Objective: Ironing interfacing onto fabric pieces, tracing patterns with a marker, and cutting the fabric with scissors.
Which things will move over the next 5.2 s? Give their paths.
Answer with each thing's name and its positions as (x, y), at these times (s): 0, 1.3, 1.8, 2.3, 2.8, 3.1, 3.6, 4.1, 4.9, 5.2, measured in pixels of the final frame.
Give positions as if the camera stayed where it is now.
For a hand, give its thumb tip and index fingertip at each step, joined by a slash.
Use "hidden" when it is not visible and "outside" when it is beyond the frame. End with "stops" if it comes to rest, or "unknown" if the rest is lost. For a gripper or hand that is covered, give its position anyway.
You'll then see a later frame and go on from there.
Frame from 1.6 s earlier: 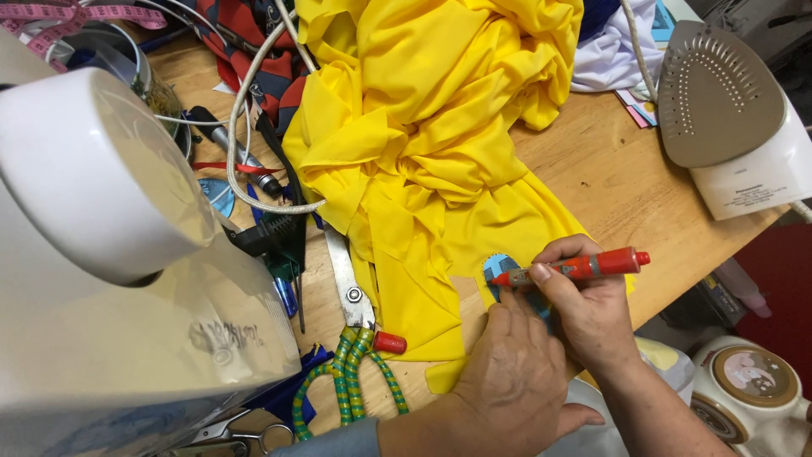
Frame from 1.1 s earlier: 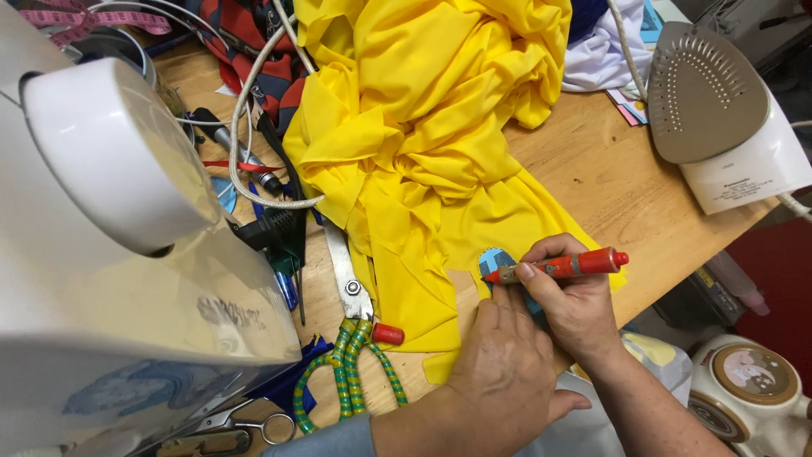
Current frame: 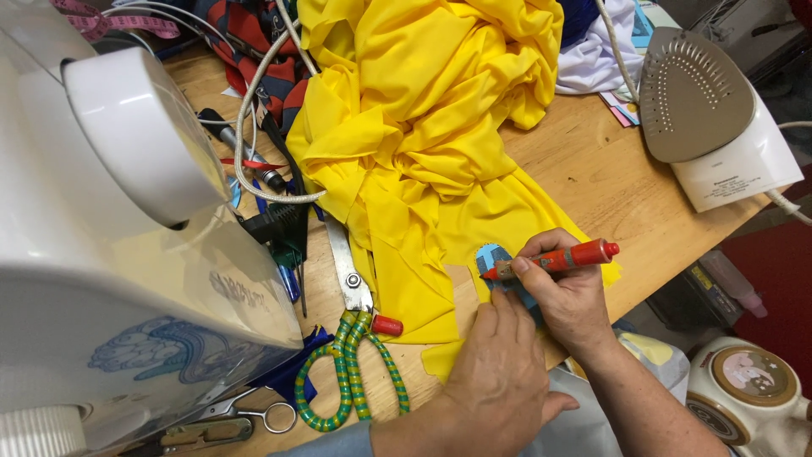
red marker pen: (553, 261) (596, 271) (657, 290) (657, 314) (602, 328) (579, 303) (567, 297) (557, 295) (563, 300) (570, 305)
blue oval pattern template: (499, 267) (516, 298) (519, 285) (523, 281) (518, 288) (513, 291) (502, 282) stops
left hand: (573, 401)/(526, 312) (484, 300)/(494, 299) (505, 290)/(491, 296) (519, 290)/(503, 282) (479, 274)/(482, 285) (479, 257)/(480, 266) (493, 251)/(505, 261) (492, 257)/(507, 260) (492, 253)/(509, 254) (492, 252)/(509, 253)
right hand: (518, 259)/(522, 259) (571, 261)/(573, 256) (632, 272)/(632, 269) (627, 296)/(635, 289) (562, 313)/(571, 310) (543, 293)/(551, 291) (528, 287)/(536, 275) (519, 285)/(526, 272) (524, 285)/(531, 279) (533, 290)/(537, 286)

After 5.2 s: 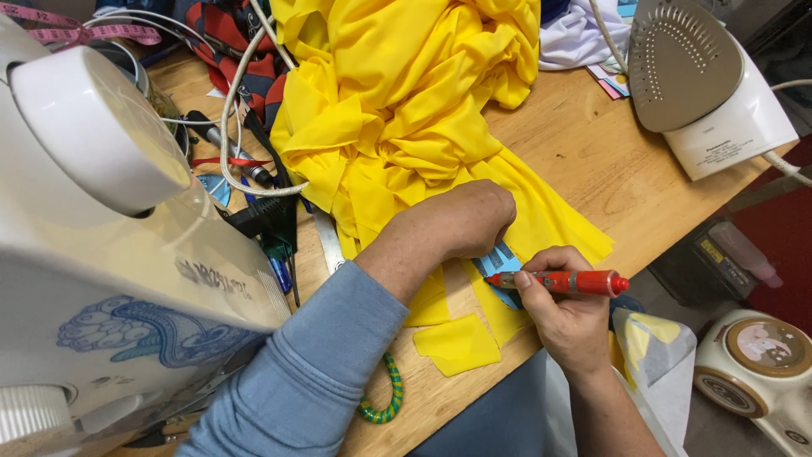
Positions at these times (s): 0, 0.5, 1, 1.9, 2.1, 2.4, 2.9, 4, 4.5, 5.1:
red marker pen: (558, 282) (567, 291) (573, 295) (585, 306) (590, 308) (650, 328) (653, 368) (584, 316) (670, 350) (649, 262)
blue oval pattern template: (499, 267) (501, 269) (505, 270) (510, 274) (509, 275) (509, 276) (509, 277) (508, 275) (509, 275) (499, 309)
left hand: (484, 236)/(500, 236) (486, 244)/(500, 234) (491, 263)/(506, 231) (489, 266)/(507, 227) (488, 265)/(508, 229) (484, 251)/(507, 244) (487, 270)/(512, 251) (484, 268)/(513, 246) (487, 245)/(518, 242) (470, 292)/(476, 287)
right hand: (521, 269)/(526, 266) (528, 276)/(533, 275) (535, 281)/(540, 279) (543, 297)/(551, 300) (550, 298)/(558, 299) (616, 316)/(622, 313) (616, 350)/(626, 346) (549, 303)/(556, 299) (639, 334)/(643, 334) (630, 246)/(635, 256)

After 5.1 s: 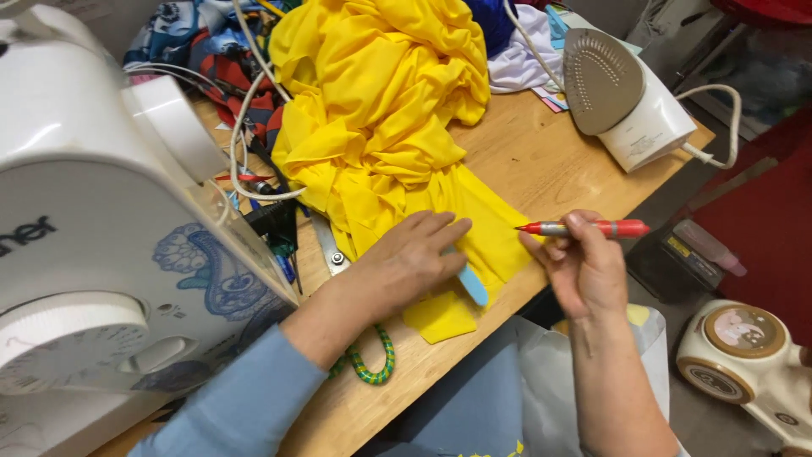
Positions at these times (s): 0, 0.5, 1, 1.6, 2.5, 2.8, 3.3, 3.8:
red marker pen: (584, 228) (593, 215) (428, 333) (470, 381) (484, 406) (458, 417) (393, 448) (214, 425)
blue oval pattern template: (471, 282) (334, 409) outside stops
red marker cap: hidden (370, 290) (370, 290) (369, 312) (368, 361) (361, 404) outside outside
left hand: (445, 268)/(449, 264) (304, 434)/(313, 397) outside (356, 338)/(359, 340) (357, 356)/(363, 331) (360, 403)/(365, 378) outside/(310, 456) outside
right hand: (568, 218)/(573, 225) (571, 205)/(581, 208) (415, 347)/(420, 317) (460, 393)/(471, 366) (483, 427)/(495, 395) (450, 437)/(468, 405) outside/(400, 445) (317, 359)/(338, 332)

